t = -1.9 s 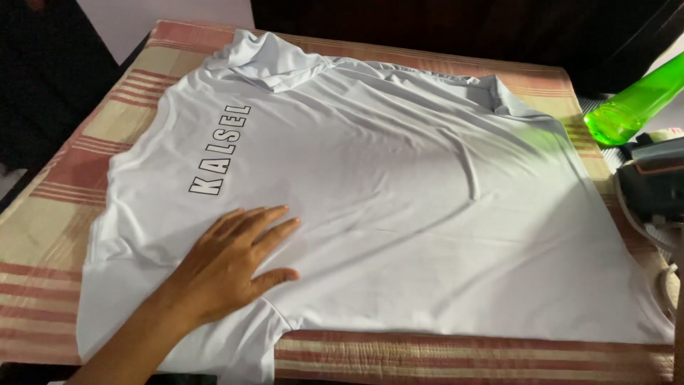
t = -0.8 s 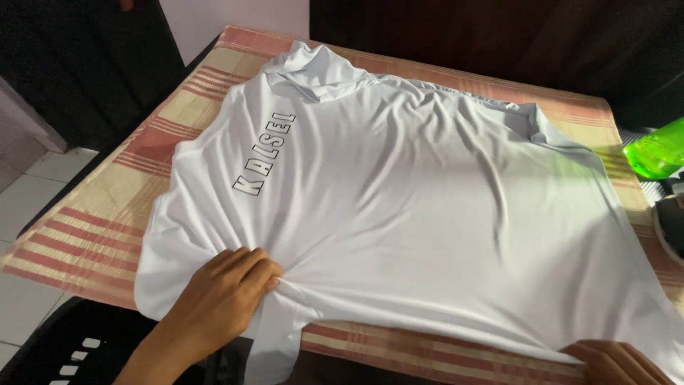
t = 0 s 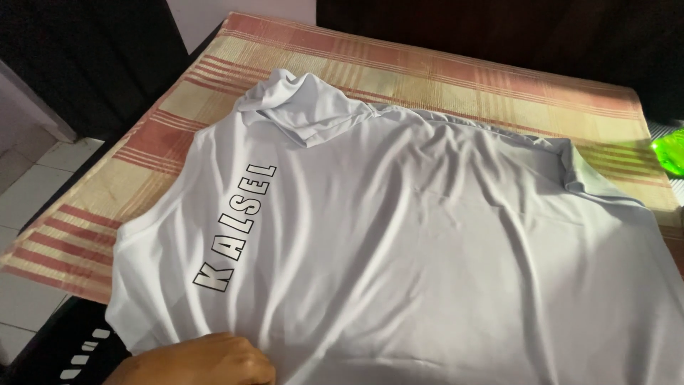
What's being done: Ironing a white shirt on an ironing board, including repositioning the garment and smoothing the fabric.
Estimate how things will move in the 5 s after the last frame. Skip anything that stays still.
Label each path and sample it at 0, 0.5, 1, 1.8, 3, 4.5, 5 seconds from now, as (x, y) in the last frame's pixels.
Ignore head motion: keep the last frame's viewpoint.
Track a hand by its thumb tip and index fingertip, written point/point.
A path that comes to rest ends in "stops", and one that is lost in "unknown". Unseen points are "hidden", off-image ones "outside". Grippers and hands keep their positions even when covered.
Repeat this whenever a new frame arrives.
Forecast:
white KALSEL T-shirt: (379, 278) (377, 273) (378, 268) (386, 258) (376, 254) (368, 230) (369, 229)
left hand: outside (277, 162)/(279, 152) (278, 78)/(276, 80) (384, 101)/(379, 98) (377, 96)/(367, 89) (576, 135)/(569, 132) (587, 153)/(602, 161)

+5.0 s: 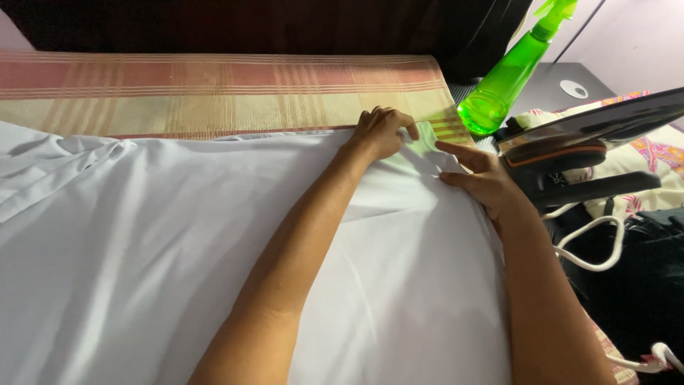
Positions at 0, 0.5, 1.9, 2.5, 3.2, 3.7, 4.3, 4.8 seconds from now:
white KALSEL T-shirt: (187, 310) (192, 309) (207, 339) (216, 332) (215, 338) (209, 333) (209, 326) (200, 326)
left hand: (399, 135)/(413, 140) (399, 127)/(423, 126) (290, 128)/(290, 117) (200, 140)/(193, 134) (123, 138)/(120, 134) (53, 162)/(30, 123) outside outside
right hand: (440, 178)/(441, 144) (440, 194)/(435, 163) (393, 175)/(389, 153) (264, 146)/(261, 141) (266, 143)/(259, 137) stops

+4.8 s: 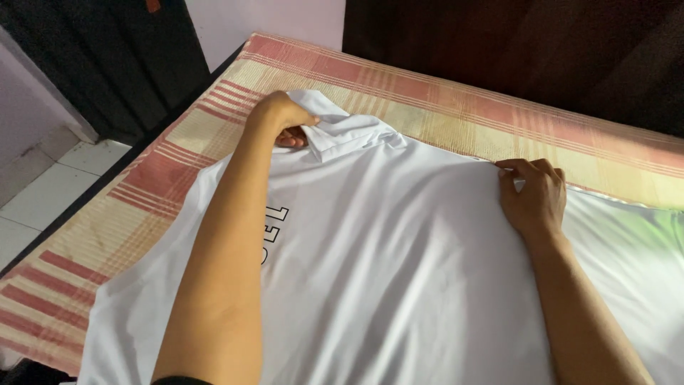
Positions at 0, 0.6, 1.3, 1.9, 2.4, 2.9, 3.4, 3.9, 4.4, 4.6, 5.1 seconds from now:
left hand: (319, 124)/(305, 136) (374, 95)/(382, 70) (288, 102)/(270, 92) (257, 139)/(231, 149) (211, 164)/(211, 160) (257, 133)/(244, 126) (275, 126)/(264, 133) (337, 124)/(336, 121) (451, 180)/(425, 170) (504, 205)/(474, 184) (514, 220)/(499, 185)
right hand: (507, 174)/(497, 166) (510, 173)/(499, 165) (509, 174)/(498, 165) (506, 174)/(497, 165) (509, 176)/(499, 164) (507, 176)/(499, 163) (509, 175)/(505, 163) (512, 178)/(506, 174) (511, 180)/(506, 171) (531, 201)/(527, 181) (639, 226)/(639, 207)

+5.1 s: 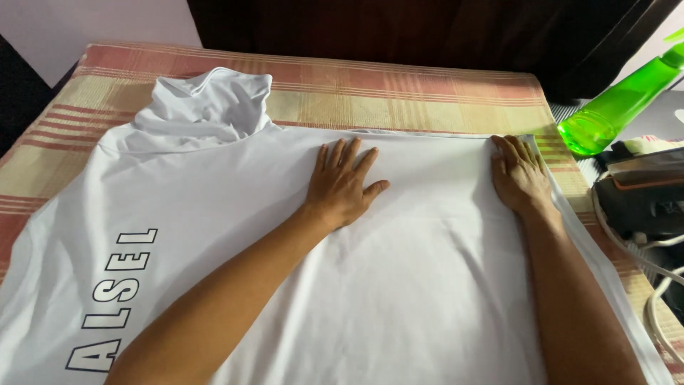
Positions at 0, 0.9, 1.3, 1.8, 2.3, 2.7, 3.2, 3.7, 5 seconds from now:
black and orange clothes iron: (645, 195) (645, 195) outside (647, 153) (514, 189) (516, 171) (534, 168) (539, 168) (549, 174)
left hand: (388, 180)/(374, 150) (400, 201)/(402, 179) (403, 219)/(411, 187) (402, 214)/(410, 187) (401, 209)/(404, 179) stops
right hand: (496, 156)/(495, 139) (643, 224)/(670, 237) outside (682, 116)/outside (503, 154)/(520, 153) (522, 142)/(536, 146) (550, 133)/(571, 138) (529, 132)/(574, 143) (542, 133)/(580, 145)

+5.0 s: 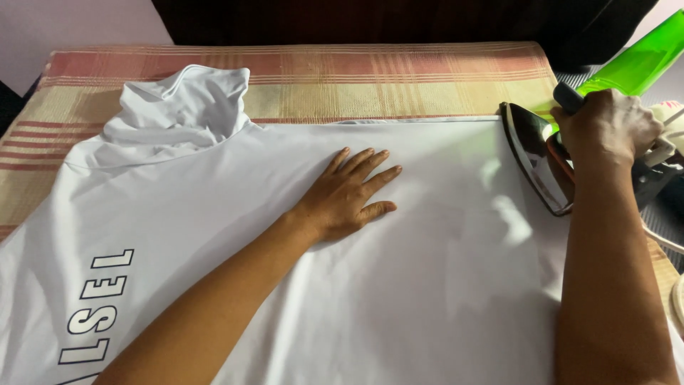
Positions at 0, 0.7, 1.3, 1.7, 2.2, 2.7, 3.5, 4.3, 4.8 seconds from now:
black and orange clothes iron: (561, 158) (499, 159) (498, 155) (492, 157) (493, 152) (492, 156) (465, 170) stops
left hand: (393, 206)/(399, 168) (390, 193)/(382, 157) (390, 193)/(378, 153) (390, 193)/(375, 150) (389, 193)/(374, 151) (371, 178)/(374, 153) (350, 165)/(354, 139) (351, 167)/(353, 140) (348, 168)/(344, 138)
right hand: (551, 109)/(594, 119) (495, 131)/(499, 135) (486, 127)/(504, 139) (481, 129)/(495, 135) (497, 113)/(496, 115) (493, 123)/(492, 122) (462, 148)/(469, 153) stops

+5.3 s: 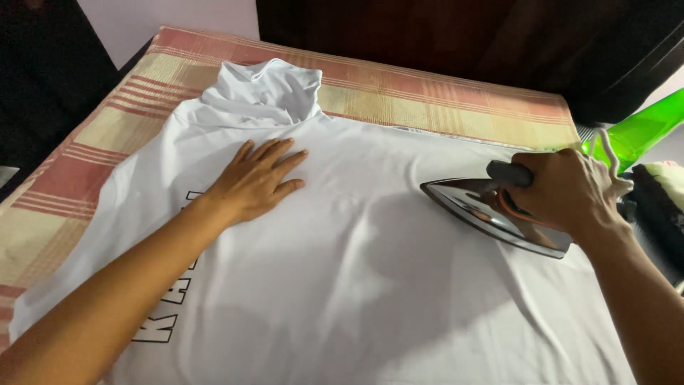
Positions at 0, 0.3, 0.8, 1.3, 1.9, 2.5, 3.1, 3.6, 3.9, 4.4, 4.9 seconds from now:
black and orange clothes iron: (511, 210) (444, 232) (422, 185) (422, 159) (414, 153) (403, 153) (386, 150) (383, 151) (379, 156) (378, 165) (372, 168)
left hand: (300, 183)/(304, 153) (298, 182)/(303, 153) (299, 177)/(303, 155) (298, 177)/(301, 155) (298, 180)/(303, 153) (298, 180)/(303, 153) (298, 180)/(303, 152) (297, 180)/(302, 153) (298, 180)/(302, 150) (272, 162)/(280, 143) (183, 157)/(191, 131)
right hand: (506, 188)/(517, 188) (444, 210)/(456, 206) (419, 166)/(417, 149) (412, 130)/(421, 125) (412, 122)/(414, 125) (391, 123)/(403, 117) (367, 114)/(395, 116) (365, 113)/(393, 116) (361, 124)/(387, 120) (362, 142)/(384, 139) (358, 148)/(379, 143)

